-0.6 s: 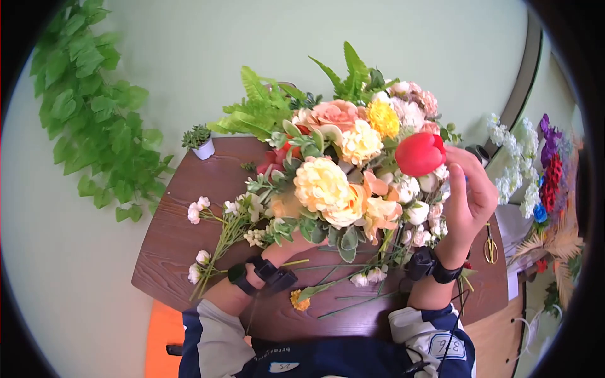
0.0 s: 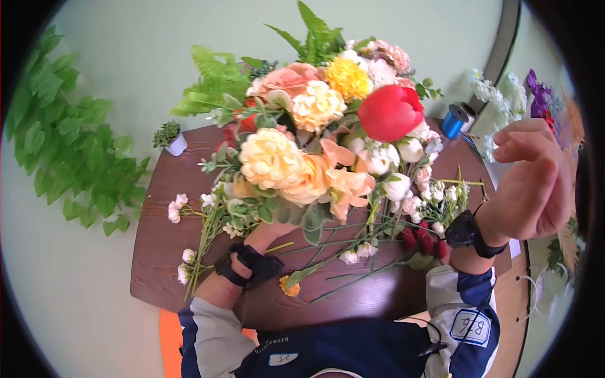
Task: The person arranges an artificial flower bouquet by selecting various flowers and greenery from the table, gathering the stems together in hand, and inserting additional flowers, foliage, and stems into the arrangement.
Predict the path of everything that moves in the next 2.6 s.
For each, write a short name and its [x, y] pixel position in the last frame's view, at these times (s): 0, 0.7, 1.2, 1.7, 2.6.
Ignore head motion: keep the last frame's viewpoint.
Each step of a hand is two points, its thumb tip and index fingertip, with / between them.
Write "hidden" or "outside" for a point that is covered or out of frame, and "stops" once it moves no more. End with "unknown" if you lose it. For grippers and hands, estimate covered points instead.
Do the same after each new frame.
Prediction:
left hand: [306, 219]/[305, 199] [314, 214]/[304, 187] [317, 215]/[300, 181] [316, 219]/[311, 192] [313, 223]/[309, 193]
right hand: [549, 160]/[521, 134] [458, 263]/[466, 259] [429, 213]/[437, 217] [438, 192]/[445, 202] [331, 267]/[329, 262]

